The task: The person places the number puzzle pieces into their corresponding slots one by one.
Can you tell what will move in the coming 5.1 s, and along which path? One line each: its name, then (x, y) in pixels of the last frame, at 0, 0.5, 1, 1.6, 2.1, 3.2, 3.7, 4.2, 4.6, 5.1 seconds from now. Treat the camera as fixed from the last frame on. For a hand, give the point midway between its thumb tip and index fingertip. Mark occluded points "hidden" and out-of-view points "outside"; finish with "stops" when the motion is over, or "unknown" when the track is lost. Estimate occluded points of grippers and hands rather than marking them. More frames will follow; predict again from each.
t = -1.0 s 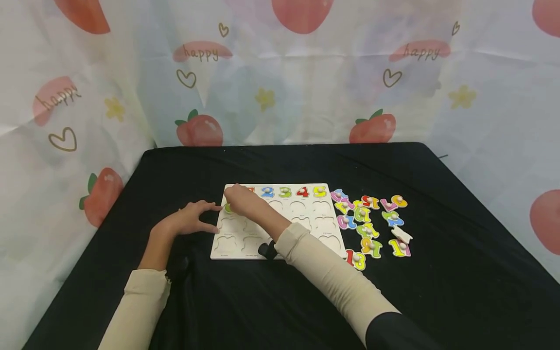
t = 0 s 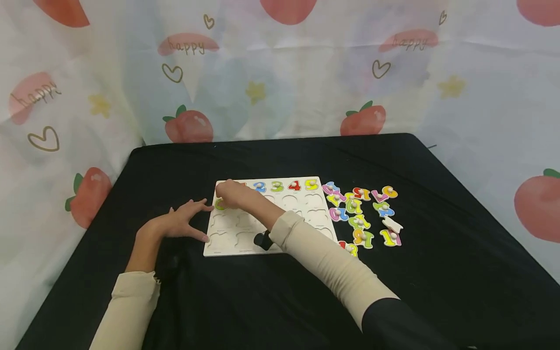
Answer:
pink number 7 piece: (379, 196) (379, 196) (379, 196) (379, 196) (379, 197) (341, 187) (308, 189) (269, 202) (263, 200) (246, 203)
right hand: (232, 201) (266, 189) (310, 178) (361, 185) (386, 197) (348, 185) (316, 186) (279, 199) (273, 197) (255, 199)

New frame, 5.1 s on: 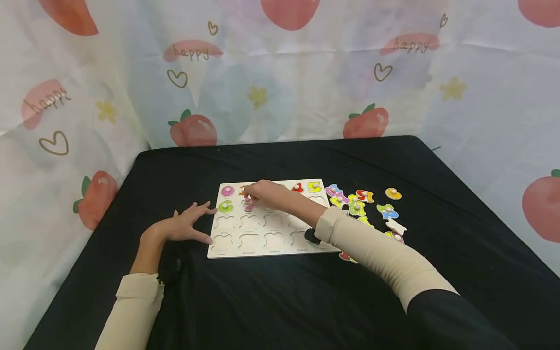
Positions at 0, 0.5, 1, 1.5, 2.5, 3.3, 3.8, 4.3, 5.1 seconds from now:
right hand: (258, 201) (259, 206) (258, 203) (284, 191) (357, 184) (398, 175) (402, 196) (385, 196) (375, 195)

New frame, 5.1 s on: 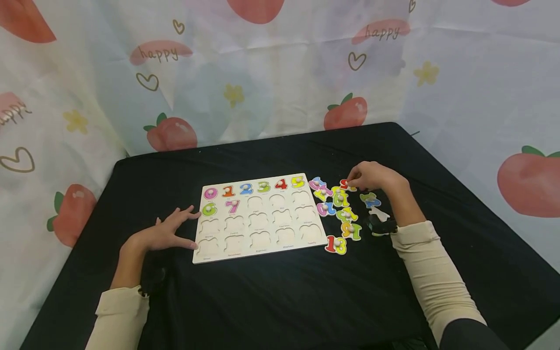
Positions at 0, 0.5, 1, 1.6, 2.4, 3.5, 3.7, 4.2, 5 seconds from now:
yellow number 8 piece: (337, 191) (336, 191) (335, 185) (335, 177) (299, 191) (254, 203) stops
right hand: (357, 185) (348, 192) (347, 185) (346, 178) (310, 191) (265, 201) (264, 203) (265, 203) (334, 181)

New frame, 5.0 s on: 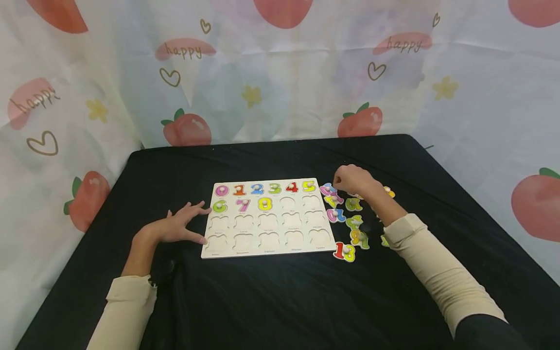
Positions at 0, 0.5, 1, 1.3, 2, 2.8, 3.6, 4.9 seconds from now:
orange number 9 piece: (388, 192) (386, 192) (386, 192) (372, 181) (307, 200) (286, 202) stops
right hand: (346, 188) (393, 190) (393, 189) (382, 180) (314, 198) (295, 202) (335, 189) (329, 186)

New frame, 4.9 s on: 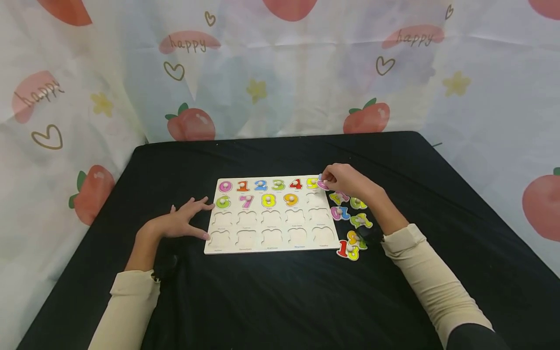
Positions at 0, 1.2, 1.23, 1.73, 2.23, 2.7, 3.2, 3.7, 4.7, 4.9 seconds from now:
blue and pink number 10 piece: (325, 184) (314, 199) stops
yellow and red number 11 piece: (392, 223) (392, 223) (392, 223) (392, 223) (392, 223) (392, 223) (393, 224) (392, 212) (384, 221) (377, 217)
right hand: (334, 184) (321, 198) (321, 198) (341, 189) (368, 185) (377, 193) (401, 222) (402, 218) (394, 221) (388, 218)

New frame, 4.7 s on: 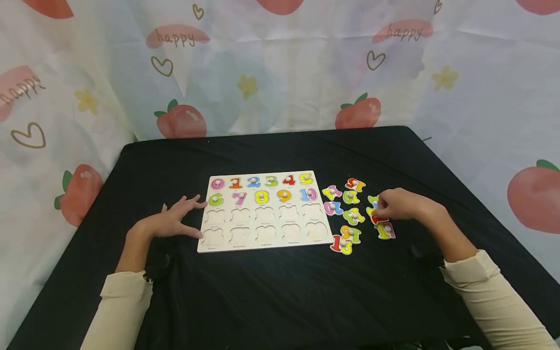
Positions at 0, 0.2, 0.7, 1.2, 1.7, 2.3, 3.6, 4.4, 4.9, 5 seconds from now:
yellow and red number 11 piece: (376, 215) (370, 212) (340, 208) (309, 213) (275, 219) (235, 219) (214, 219) stops
right hand: (386, 215) (380, 212) (352, 208) (320, 212) (286, 218) (249, 219) (223, 218) (270, 199) (324, 187) (333, 187)

